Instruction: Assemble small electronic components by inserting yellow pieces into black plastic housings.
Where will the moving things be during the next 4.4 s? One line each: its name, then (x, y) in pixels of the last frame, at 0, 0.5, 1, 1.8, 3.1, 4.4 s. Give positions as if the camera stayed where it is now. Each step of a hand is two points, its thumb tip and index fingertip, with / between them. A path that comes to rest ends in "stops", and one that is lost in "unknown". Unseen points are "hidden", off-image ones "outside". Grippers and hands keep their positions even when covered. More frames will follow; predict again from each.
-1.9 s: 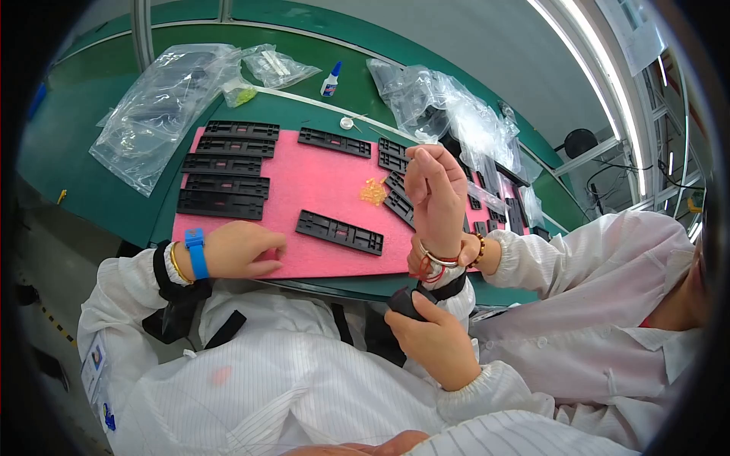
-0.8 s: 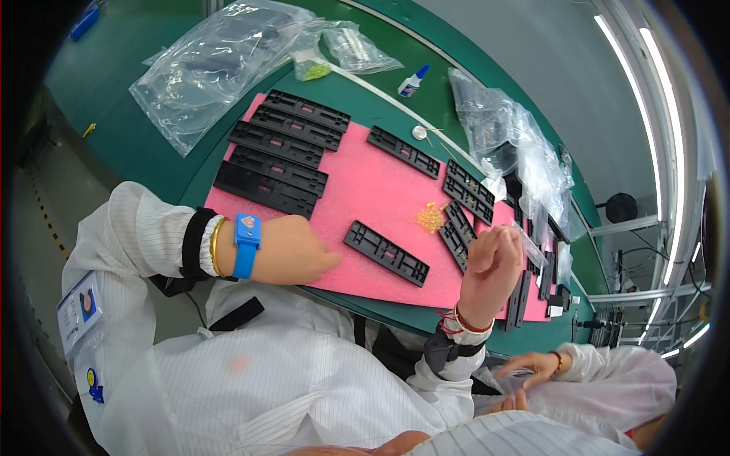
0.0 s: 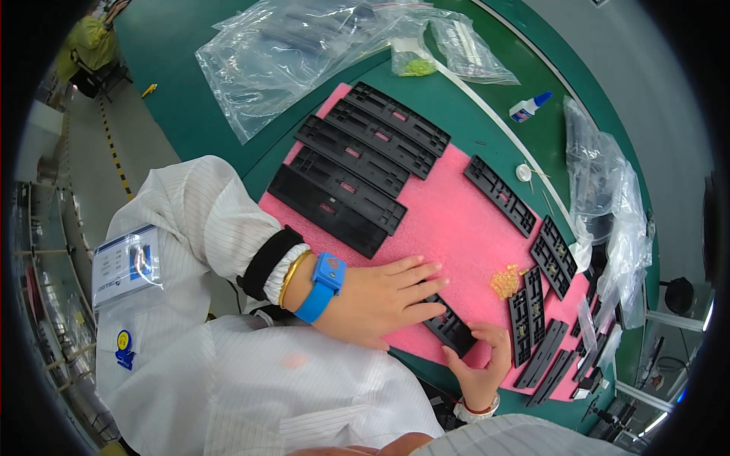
black plastic housing: (443, 319) (416, 334) (416, 334) (416, 334) (422, 319) (427, 315)
left hand: (385, 342)/(432, 303) (454, 338)/(469, 315) (539, 280)/(547, 280) (617, 305)/(637, 275) (370, 322)/(427, 303) (386, 319)/(442, 294)
right hand: (449, 348)/(475, 335) (438, 338)/(466, 315) (346, 359)/(372, 297) (328, 303)/(322, 265) (520, 312)/(530, 311) (485, 296)/(496, 289)

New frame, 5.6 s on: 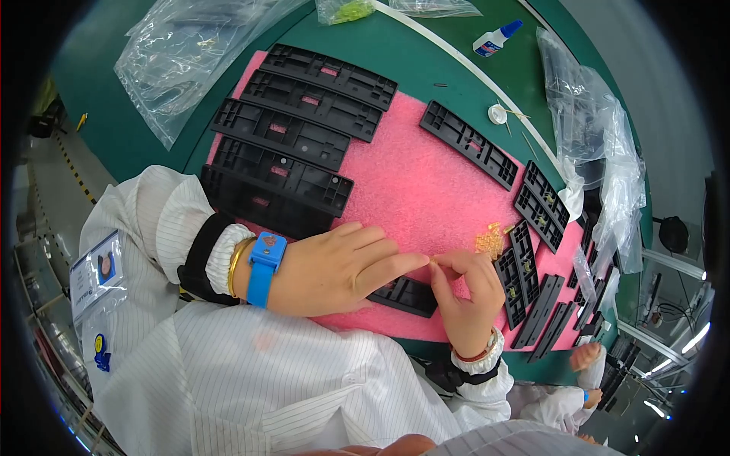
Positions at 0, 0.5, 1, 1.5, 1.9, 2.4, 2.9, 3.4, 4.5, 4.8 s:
black plastic housing: (394, 292) (392, 292) (394, 293) (386, 295) (383, 296) (386, 297) (384, 301) (383, 302) (380, 299) (372, 295)
small yellow piece: (431, 259) (429, 263) (404, 282) (396, 285) (391, 287) (392, 291) (386, 294) (384, 296) hidden hidden
left hand: (360, 301)/(422, 257) (357, 303)/(412, 257) (384, 314)/(398, 273) (382, 296)/(387, 286) (379, 300)/(383, 285) (356, 309)/(387, 273) (366, 312)/(385, 275) (362, 311)/(380, 277) stops
right hand: (435, 270)/(442, 260) (439, 275)/(443, 263) (412, 293)/(418, 281) (400, 297)/(412, 281) (404, 301)/(408, 292) (401, 300)/(408, 290) (394, 304)/(400, 295) (393, 303)/(397, 292) (393, 301)/(398, 295) (385, 299)/(391, 293)

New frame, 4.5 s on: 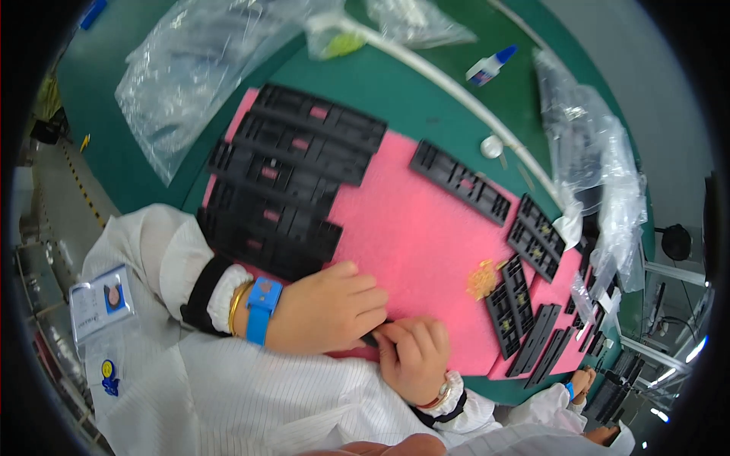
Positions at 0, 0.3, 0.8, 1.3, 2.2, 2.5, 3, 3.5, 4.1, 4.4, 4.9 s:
black plastic housing: (372, 335) (364, 333) (360, 323) (353, 320) (357, 326) stops
left hand: (356, 351)/(376, 320) (357, 350)/(372, 319) (345, 340)/(371, 312) (342, 326)/(357, 314) (346, 319)/(355, 314) (344, 317)/(353, 312) (346, 321)/(356, 313) (347, 320)/(356, 313) (351, 318)/(357, 311) (351, 319)/(358, 312) (345, 344)/(367, 319)
right hand: (384, 337)/(389, 333) (376, 335)/(381, 331) (369, 332)/(378, 325) (361, 329)/(375, 327) (361, 334)/(373, 329) (363, 336)/(376, 330) (363, 332)/(375, 329) (364, 333)/(378, 331) (367, 332)/(378, 330) (367, 333)/(378, 330) (374, 335)/(383, 327)

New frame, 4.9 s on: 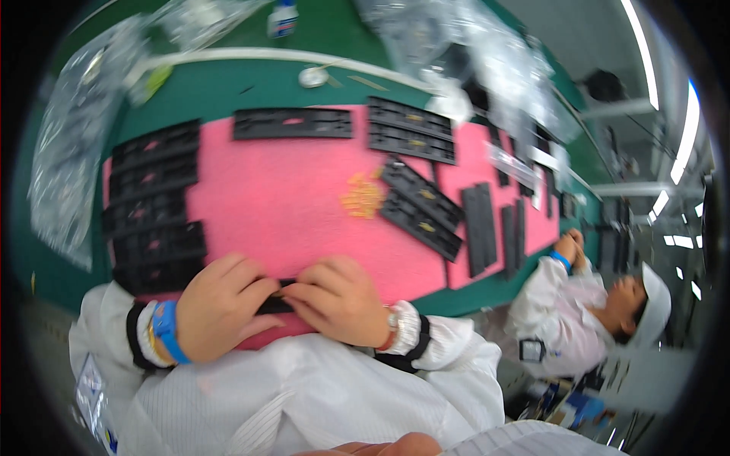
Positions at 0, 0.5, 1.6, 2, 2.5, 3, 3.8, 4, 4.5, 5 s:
black plastic housing: (277, 300) (287, 303) (292, 303) (296, 304) (294, 303) (293, 303) (294, 300) (288, 300) (283, 297) (292, 299)
small yellow piece: (278, 293) (285, 297) hidden hidden hidden (292, 297) (294, 296) (289, 297) (285, 294) hidden
left hand: (272, 322)/(272, 289) (275, 324)/(278, 281) (279, 322)/(280, 283) (282, 320)/(283, 281) (281, 315)/(279, 292) (279, 309)/(278, 295) (276, 312)/(279, 301) (272, 311)/(273, 302) (268, 305)/(270, 295) (276, 307)/(279, 293)
right hand: (296, 301)/(293, 289) (304, 302)/(297, 290) (302, 300)/(298, 289) (302, 298)/(300, 289) (303, 300)/(301, 290) (307, 301)/(301, 292) (302, 296)/(313, 298) (297, 297)/(308, 300) (293, 297)/(300, 299) (297, 302)/(305, 305)

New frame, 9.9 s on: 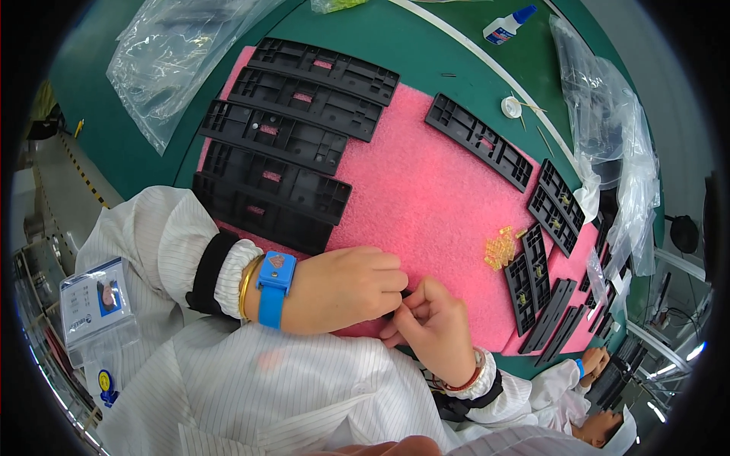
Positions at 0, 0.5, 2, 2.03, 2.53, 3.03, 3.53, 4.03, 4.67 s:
black plastic housing: (397, 306) (395, 305) (391, 308) (391, 307) (396, 309) (398, 306) (393, 304) (393, 301) (484, 308)
left hand: (372, 315)/(377, 306) (371, 315)/(380, 304) (376, 312)/(380, 303) (376, 312)/(380, 303) (374, 314)/(380, 306) (373, 314)/(377, 304) (355, 322)/(379, 303) (359, 313)/(376, 301) (358, 343)/(363, 334)
right hand: (393, 307)/(405, 312) (392, 308)/(404, 313) (396, 305)/(406, 310) (396, 305)/(407, 310) (396, 306)/(407, 309) (405, 308)/(413, 309) (393, 327)/(428, 294) (388, 320)/(419, 289) (482, 335)/(510, 324)

